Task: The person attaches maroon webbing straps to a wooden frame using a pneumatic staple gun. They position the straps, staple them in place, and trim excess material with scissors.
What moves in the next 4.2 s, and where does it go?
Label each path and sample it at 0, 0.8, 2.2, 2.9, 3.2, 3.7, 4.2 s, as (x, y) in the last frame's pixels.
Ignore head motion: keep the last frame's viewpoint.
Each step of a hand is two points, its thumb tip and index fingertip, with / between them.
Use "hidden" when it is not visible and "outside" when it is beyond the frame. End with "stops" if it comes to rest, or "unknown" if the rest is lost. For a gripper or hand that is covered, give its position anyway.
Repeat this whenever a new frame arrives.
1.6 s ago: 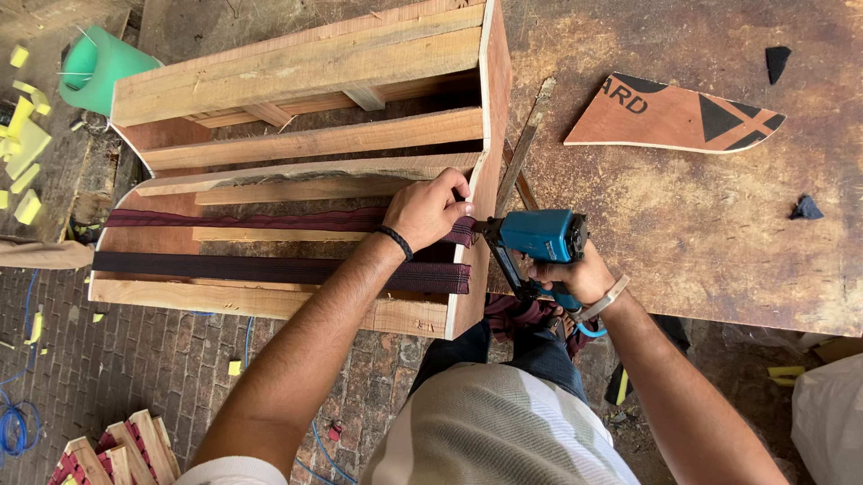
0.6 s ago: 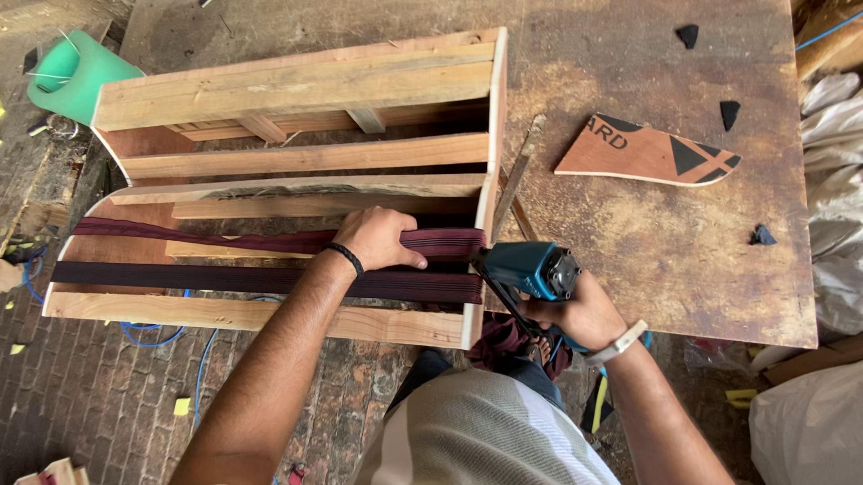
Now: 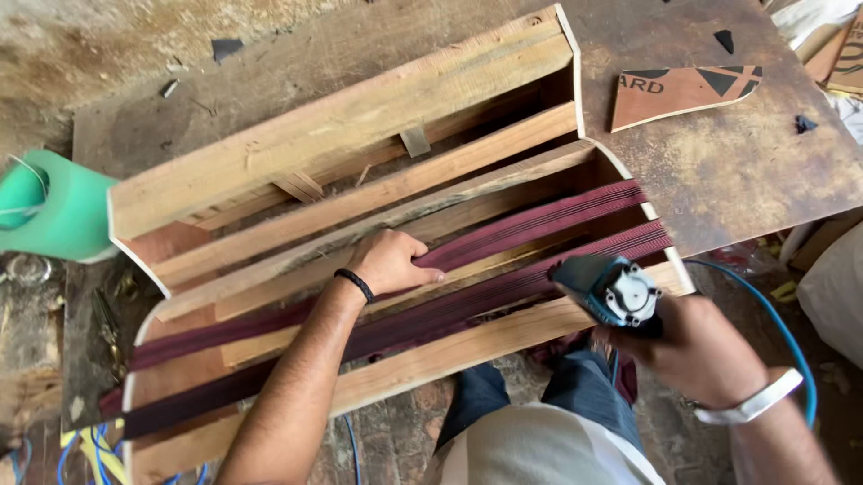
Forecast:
blue pneumatic staple gun: (607, 294) (254, 474) (74, 468) (57, 447) (89, 404) (94, 399) (88, 384)
maroon webbing strap: (398, 272) (303, 350) (114, 355) (186, 345) (223, 339) (240, 336) (288, 334)
left hand: (442, 279)/(416, 272) (300, 344)/(298, 358) (145, 370)/(138, 386) (195, 374)/(184, 382) (213, 375)/(225, 373) (224, 369)/(232, 373) (268, 345)/(267, 366)
right hand: (599, 336)/(624, 340) outside/(273, 476) (85, 447)/(94, 465) (66, 441)/(86, 450) (95, 411)/(112, 408) (102, 398)/(115, 406) (97, 396)/(109, 391)

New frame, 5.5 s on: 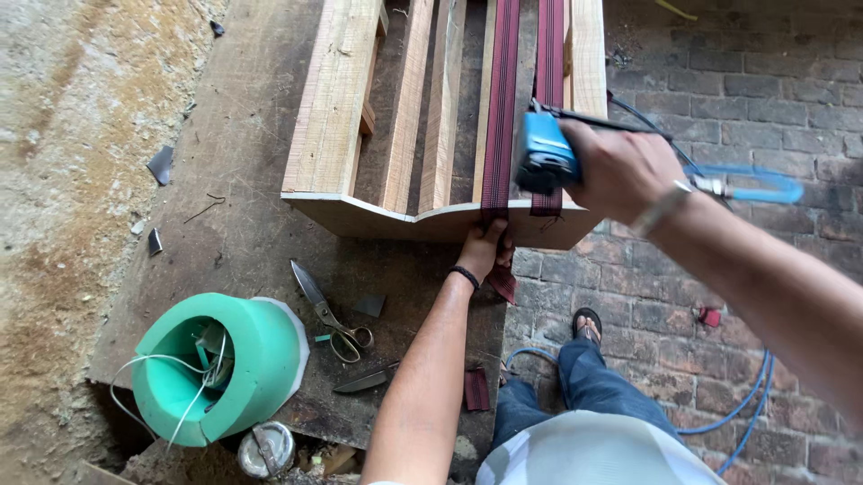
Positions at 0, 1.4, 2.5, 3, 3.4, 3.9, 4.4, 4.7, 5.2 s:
blue pneumatic staple gun: (560, 148) (555, 123) (564, 126) (564, 126) (564, 126) (564, 126) (556, 126) (548, 123) outside
scissors with green-marked blades: (368, 381) (424, 385) (628, 223) (574, 215) (483, 277) (374, 299) stops
maroon webbing strap: (500, 110) (503, 127) (497, 93) (498, 86) (488, 67) stops
maroon webbing strap: hidden hidden hidden hidden (467, 322) (446, 369) (418, 182) (412, 105) (417, 39)
left hand: (505, 217)/(507, 242) (412, 370)/(409, 368) (496, 238)/(502, 239) (499, 248)/(508, 255) (448, 304)/(460, 306) (416, 340)/(424, 342) (383, 138)/(389, 142) (391, 68)/(398, 73) (409, 33)/(415, 36)
right hand: (572, 176)/(559, 126) (563, 157)/(557, 128) (654, 236)/(689, 243) (596, 234)/(641, 220) (508, 299)/(532, 301) (425, 304)/(418, 295) (561, 164)/(551, 97) (567, 165)/(540, 109) (612, 11)/outside

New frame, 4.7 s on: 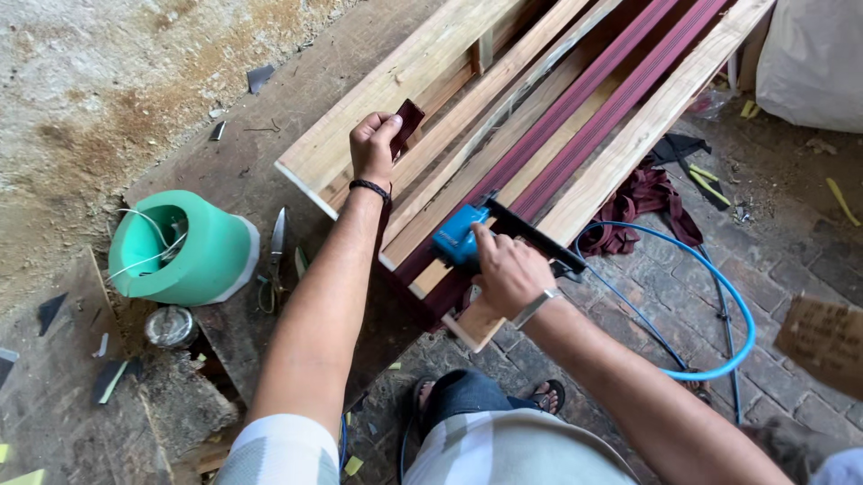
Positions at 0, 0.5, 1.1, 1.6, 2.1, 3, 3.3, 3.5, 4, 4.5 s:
blue pneumatic staple gun: (485, 240) (604, 148) outside outside outside outside outside outside outside outside
maroon webbing strap: (398, 155) (466, 98) (476, 137) (518, 99) (572, 51) (605, 8) (601, 15) (600, 19) (601, 22) (595, 32)
left hand: (395, 117)/(400, 125) (462, 89)/(466, 94) (561, 11)/(560, 19) outside outside outside outside outside outside outside/(624, 13)
right hand: (474, 284)/(483, 224) (600, 183)/(608, 160) outside outside outside outside outside outside outside outside

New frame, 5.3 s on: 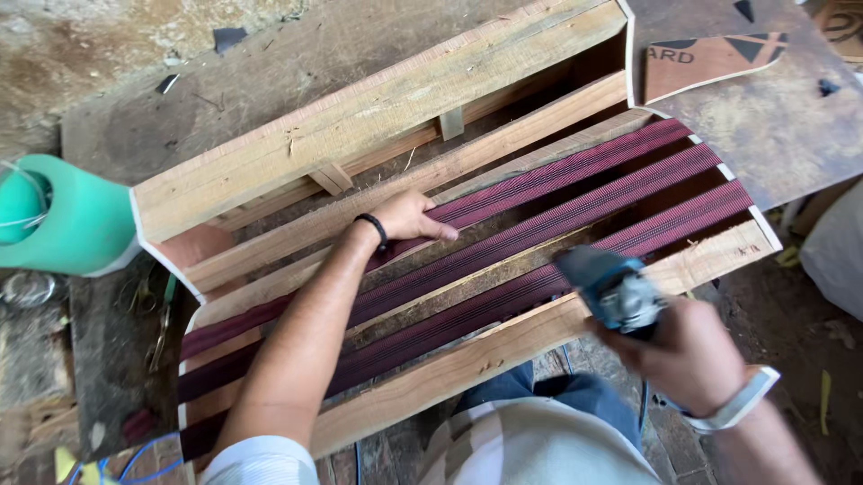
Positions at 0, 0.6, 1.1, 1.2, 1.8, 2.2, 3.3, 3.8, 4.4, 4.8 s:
blue pneumatic staple gun: (614, 290) (322, 454) outside outside (155, 431) (145, 421) (155, 385) (160, 381) (171, 372) (168, 380)
maroon webbing strap: (438, 222) (407, 254) (331, 277) (323, 285) (206, 321) (244, 316) (369, 302) stops
left hand: (454, 239)/(436, 235) (371, 280)/(366, 293) (291, 304)/(287, 317) (281, 313)/(276, 328) (164, 366)/(156, 382) (194, 372)/(189, 386) (295, 376)/(310, 370) (298, 372)/(311, 366) (290, 372)/(300, 367) (300, 369)/(306, 365)
right hand: (602, 340)/(619, 338) outside/(325, 474) outside outside (147, 423)/(166, 426) (147, 417)/(158, 414) (146, 400)/(162, 391) (153, 407)/(168, 385) (161, 400)/(183, 377) (160, 407)/(180, 385)

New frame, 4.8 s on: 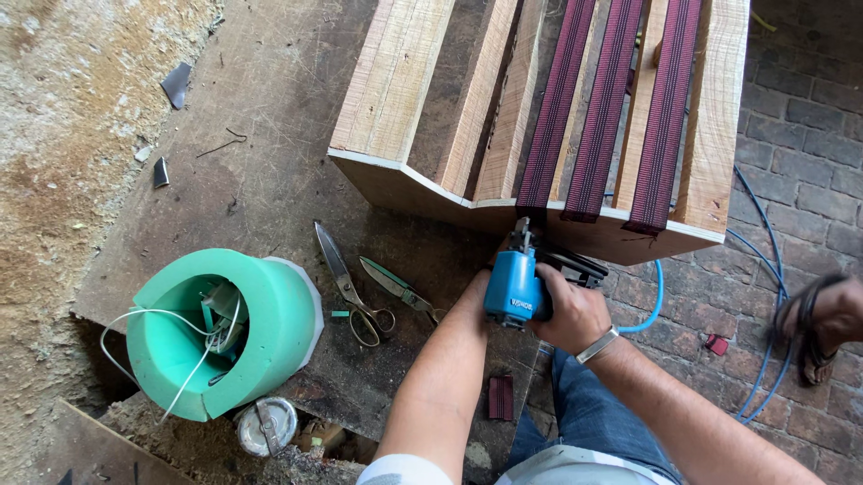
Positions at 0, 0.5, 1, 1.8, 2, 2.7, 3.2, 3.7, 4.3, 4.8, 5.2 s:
blue pneumatic staple gun: (518, 283) (529, 282) (613, 108) (629, 122) (629, 122) (629, 122) (629, 122) (629, 122) (635, 109) (639, 94) outside
scissors with green-marked blades: (403, 292) (403, 292) (403, 292) (484, 274) (538, 254) (675, 218) (620, 214) (518, 267) (404, 303) stops
maroon webbing strap: (556, 108) (551, 105) (559, 70) (603, 31) (603, 31) (571, 27) (572, 28) (565, 4) stops
maroon webbing strap: hidden hidden hidden hidden hidden hidden hidden (464, 314) (368, 269) (455, 28) outside
left hand: (546, 235)/(539, 238) (544, 233)/(535, 242) (526, 252)/(531, 257) (485, 265)/(493, 266) (555, 235)/(556, 248) (513, 231)/(524, 234) (519, 234)/(530, 243) (431, 277)/(445, 281) (324, 218)/(325, 227) outside outside
right hand: (532, 316)/(539, 262) (543, 316)/(548, 261) (599, 159)/(601, 95) (550, 312)/(529, 305) (602, 293)/(575, 298) (689, 214)/(762, 236) (634, 238)/(689, 235) (544, 295)/(579, 298) (591, 182)/(590, 166) (691, 114)/(669, 51) outside

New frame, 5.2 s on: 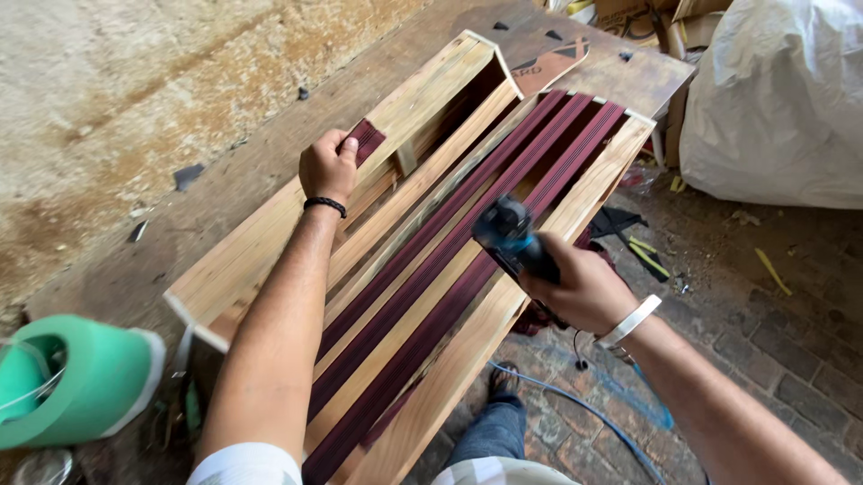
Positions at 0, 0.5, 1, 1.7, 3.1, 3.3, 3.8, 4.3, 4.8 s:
blue pneumatic staple gun: (516, 242) (601, 81) (574, 42) (555, 38) (552, 94) (542, 138) (551, 272) (574, 177) (486, 251)
wooden slatted frame: (411, 249) (411, 249) (411, 249) (411, 249) (411, 249) (411, 249) (435, 238) (478, 202) (447, 243)
maroon webbing strap: (361, 143) (406, 151) (442, 152) (466, 124) (398, 201) (396, 203) (397, 218) (447, 197) (379, 235)
left hand: (351, 135)/(348, 139) (475, 66)/(469, 72) (502, 69)/(497, 65) (493, 78)/(483, 70) (360, 269)/(341, 252) (299, 364)/(288, 345) (263, 421)/(250, 402) (412, 352)/(391, 352) (358, 374)/(347, 382)
right hand: (524, 284)/(526, 242) (599, 77)/(597, 86) (571, 41)/(568, 46) (543, 50)/(543, 54) (547, 113)/(538, 117) (535, 158)/(536, 162) (550, 308)/(552, 300) (571, 214)/(572, 185) (438, 301)/(441, 274)

